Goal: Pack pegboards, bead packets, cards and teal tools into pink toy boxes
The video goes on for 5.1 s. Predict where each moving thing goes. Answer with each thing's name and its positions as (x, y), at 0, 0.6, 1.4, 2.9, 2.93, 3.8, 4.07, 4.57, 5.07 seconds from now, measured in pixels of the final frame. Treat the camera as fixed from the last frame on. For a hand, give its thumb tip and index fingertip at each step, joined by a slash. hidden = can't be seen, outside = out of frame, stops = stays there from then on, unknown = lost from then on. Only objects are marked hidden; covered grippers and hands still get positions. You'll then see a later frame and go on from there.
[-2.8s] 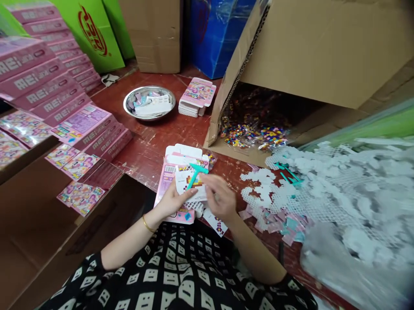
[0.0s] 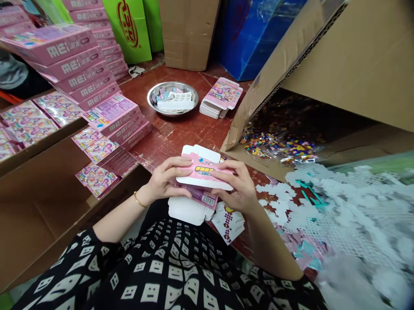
pink toy box: (203, 177) (201, 172) (118, 106) (106, 104) stops
pink toy box: (197, 198) (197, 198) (200, 185) (209, 179) (209, 179) (202, 184) (198, 184) (205, 179) (214, 235)
left hand: (192, 191)/(192, 174) (188, 179)/(195, 172) (95, 106)/(88, 103) (201, 180)/(201, 158) (202, 179)/(197, 150) (187, 193)/(182, 177) (186, 185)/(188, 177) (195, 184)/(189, 172) (189, 206)/(186, 183)
right hand: (209, 192)/(212, 173) (214, 181)/(200, 167) (211, 182)/(210, 174) (232, 163)/(267, 138) (229, 164)/(256, 141) (201, 196)/(210, 180) (207, 192)/(202, 176) (201, 197)/(215, 171) (239, 235)/(222, 234)

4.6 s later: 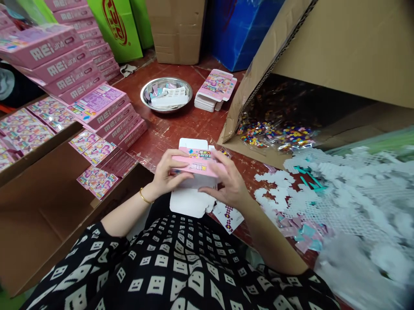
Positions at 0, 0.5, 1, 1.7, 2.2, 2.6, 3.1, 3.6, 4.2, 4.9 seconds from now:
pink toy box: (199, 169) (205, 219) (179, 189) (183, 194) (184, 199) (187, 187) (192, 184) (184, 180) stops
small pink sachet: hidden hidden hidden (263, 168) (257, 156) hidden hidden hidden hidden hidden
clear packet of colourful beads: hidden hidden hidden hidden hidden hidden (241, 152) (192, 180) (202, 194) (208, 195)
white bead pattern card: hidden hidden (233, 209) (233, 209) (233, 209) (233, 209) (233, 209) (231, 202) (238, 201) (306, 199)
left hand: (191, 176)/(184, 165) (187, 197)/(182, 175) (181, 191)/(169, 179) (184, 189)/(175, 179) (189, 192)/(181, 180) (189, 180)/(178, 164) (226, 186)/(226, 154) (199, 176)/(200, 172) (205, 206)/(202, 194) (212, 203)/(203, 195)
right hand: (199, 189)/(209, 161) (235, 219)/(220, 221) (250, 168)/(254, 169) (262, 171)/(264, 170) (256, 157)/(253, 152) (240, 145)/(237, 140) (265, 150)/(259, 150) (227, 207)/(236, 199) (239, 199)/(242, 205) (299, 195)/(317, 203)

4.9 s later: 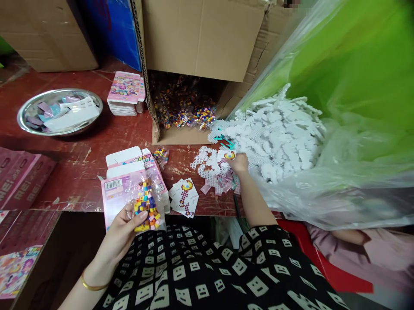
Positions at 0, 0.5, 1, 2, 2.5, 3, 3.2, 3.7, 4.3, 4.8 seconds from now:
pink toy box: (122, 200) (122, 200) (122, 200) (122, 200) (122, 200) (122, 200) (122, 200) (130, 206) (130, 194) (132, 172)
clear packet of colourful beads: (146, 205) (156, 192) (159, 184) (174, 196) (171, 194) (148, 183) (147, 180) (138, 156) hidden hidden
white bead pattern card: (226, 159) (221, 157) (204, 151) (165, 175) (160, 172) (130, 179) (126, 179) (118, 142) (44, 202) hidden
white plastic pegboard: hidden hidden (205, 169) (165, 200) (164, 198) (137, 206) (131, 206) hidden hidden hidden
teal plastic tool: hidden hidden hidden (219, 140) (193, 150) (135, 173) (139, 177) (130, 143) (102, 174) (120, 181)
left hand: (149, 211)/(145, 205) (153, 190)/(154, 187) (151, 180)/(164, 180) (171, 185)/(164, 183) (166, 179)/(160, 178) (142, 180)/(143, 180) (143, 185)/(144, 187) (126, 191)/(87, 177) (113, 204)/(102, 191) (122, 196)/(92, 186)
right hand: (223, 158)/(233, 158) (219, 161)/(224, 151) (202, 153)/(204, 143) (223, 147)/(221, 145) unknown

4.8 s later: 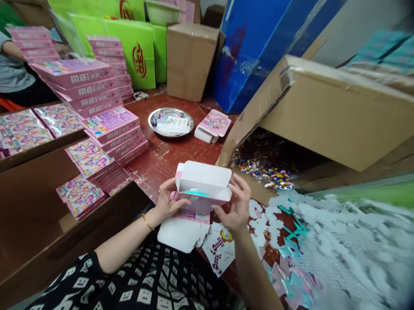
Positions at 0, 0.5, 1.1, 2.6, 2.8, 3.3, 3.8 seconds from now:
pink toy box: (202, 189) (198, 199) (202, 200) (202, 206) (195, 206) (203, 208) (200, 203)
left hand: (188, 204)/(175, 182) (192, 199)/(188, 189) (194, 219)/(183, 187) (192, 221)/(186, 204) (183, 203)/(187, 198) (188, 216)/(188, 208) (184, 216)/(179, 193)
right hand: (216, 203)/(231, 184) (214, 204)/(221, 195) (211, 202)/(207, 202) (204, 223)/(212, 201) (208, 217)/(200, 204) (211, 218)/(203, 205) (212, 204)/(219, 194)

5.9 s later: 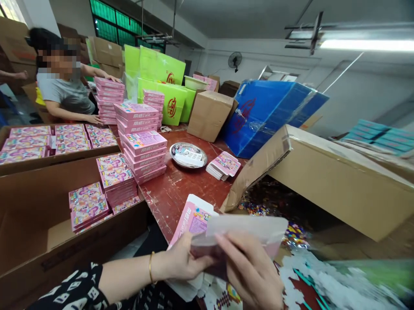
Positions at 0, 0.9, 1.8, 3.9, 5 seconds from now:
pink toy box: (239, 241) (211, 220) (210, 219) (196, 244) (192, 245)
white bead pattern card: hidden hidden (227, 301) (227, 301) (235, 289)
left hand: (216, 258)/(224, 248) (202, 213)/(198, 202) (205, 223)/(208, 217) (194, 250)/(190, 230) (194, 227)/(189, 204)

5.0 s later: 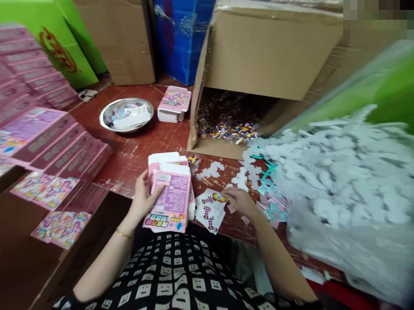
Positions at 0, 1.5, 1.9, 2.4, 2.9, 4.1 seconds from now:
white bead pattern card: (213, 201) (212, 191) (213, 186) (302, 193) (263, 166) (190, 185)
clear packet of colourful beads: hidden (214, 215) (205, 207) (194, 206) (201, 192) (196, 212)
white plastic pegboard: hidden hidden hidden hidden (249, 189) (183, 213)
left hand: (162, 187)/(148, 171) (215, 189)/(211, 187) (213, 186)/(202, 180) (198, 191)/(194, 188) (199, 182)/(199, 181) (194, 190)/(191, 188)
right hand: (223, 193)/(222, 197) (252, 158)/(250, 158) (221, 191)/(217, 166) (290, 184)/(295, 180) (259, 169)/(266, 150) (260, 171)/(258, 164)

